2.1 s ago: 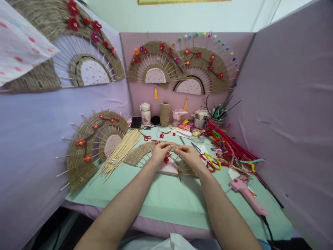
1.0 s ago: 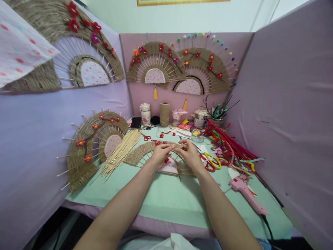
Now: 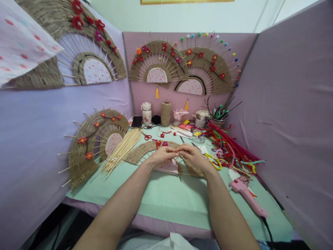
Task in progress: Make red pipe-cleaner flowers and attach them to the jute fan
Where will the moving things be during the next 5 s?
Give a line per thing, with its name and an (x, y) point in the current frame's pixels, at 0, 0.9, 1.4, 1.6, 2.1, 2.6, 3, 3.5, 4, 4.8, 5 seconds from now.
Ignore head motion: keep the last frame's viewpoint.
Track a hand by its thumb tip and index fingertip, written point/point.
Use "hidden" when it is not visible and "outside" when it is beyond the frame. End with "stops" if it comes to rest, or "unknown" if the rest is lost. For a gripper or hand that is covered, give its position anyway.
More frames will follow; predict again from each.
left hand: (180, 155)/(180, 156) (179, 153)/(178, 155) (177, 147)/(177, 149) (177, 146)/(176, 147) (174, 143)/(173, 144) (175, 144)/(174, 144) (176, 145)/(176, 146) (177, 146)/(176, 146) (178, 149)/(181, 146) (176, 149)/(175, 148) (174, 147)/(174, 146)
right hand: (180, 152)/(175, 153) (180, 148)/(179, 150) (181, 146)/(179, 148) (181, 146)/(179, 147) (177, 147)/(176, 144) (178, 145)/(176, 146) (178, 145)/(176, 146) (178, 145)/(177, 146) (180, 144)/(178, 146) (177, 145)/(176, 147) (178, 146)/(176, 141)

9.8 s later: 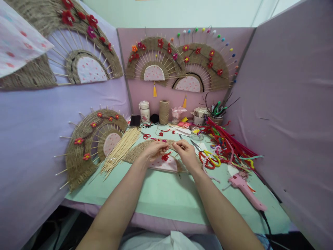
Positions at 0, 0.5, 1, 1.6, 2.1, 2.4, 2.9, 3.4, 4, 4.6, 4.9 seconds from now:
red pipe-cleaner flower: (165, 158) (167, 154) (167, 147) stops
left hand: (169, 145)/(168, 147) (167, 153)/(166, 154) (170, 145)/(169, 147) (171, 144)/(170, 144) (172, 148)/(171, 147) (172, 147)/(170, 146) (172, 145)/(169, 145) stops

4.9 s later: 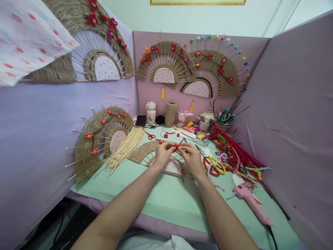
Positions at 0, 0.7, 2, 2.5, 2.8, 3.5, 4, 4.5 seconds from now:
left hand: (176, 148)/(176, 147) (176, 145)/(171, 140) (172, 141)/(170, 142) (179, 145)/(175, 145) (179, 145)/(175, 145) (179, 147)/(176, 147) (179, 150)/(175, 149) (179, 154)/(177, 153)

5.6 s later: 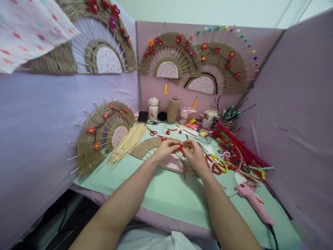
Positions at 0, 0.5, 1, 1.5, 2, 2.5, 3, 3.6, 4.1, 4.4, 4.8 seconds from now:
left hand: (182, 146)/(181, 146) (183, 147)/(181, 148) (182, 146)/(180, 147) (180, 153)/(178, 152) (179, 149)/(177, 146) (179, 144)/(176, 144) (182, 145)/(179, 145) stops
right hand: (183, 148)/(184, 143) (183, 148)/(184, 142) (182, 148)/(180, 144) (181, 150)/(182, 147) (181, 148)/(181, 149) (180, 148)/(180, 151) (184, 146)/(180, 147) stops

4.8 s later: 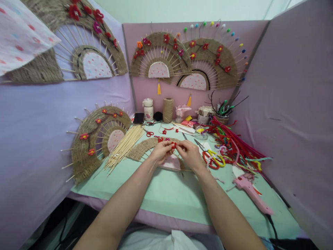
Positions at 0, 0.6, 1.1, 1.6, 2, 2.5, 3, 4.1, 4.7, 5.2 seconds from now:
right hand: (177, 146)/(176, 147) (179, 145)/(178, 146) (179, 146)/(178, 147) (177, 146)/(177, 148) (185, 140)/(184, 140) (177, 147)/(176, 148) (178, 146)/(177, 149) (177, 146)/(175, 145) (181, 143)/(179, 146) (177, 145)/(175, 145)

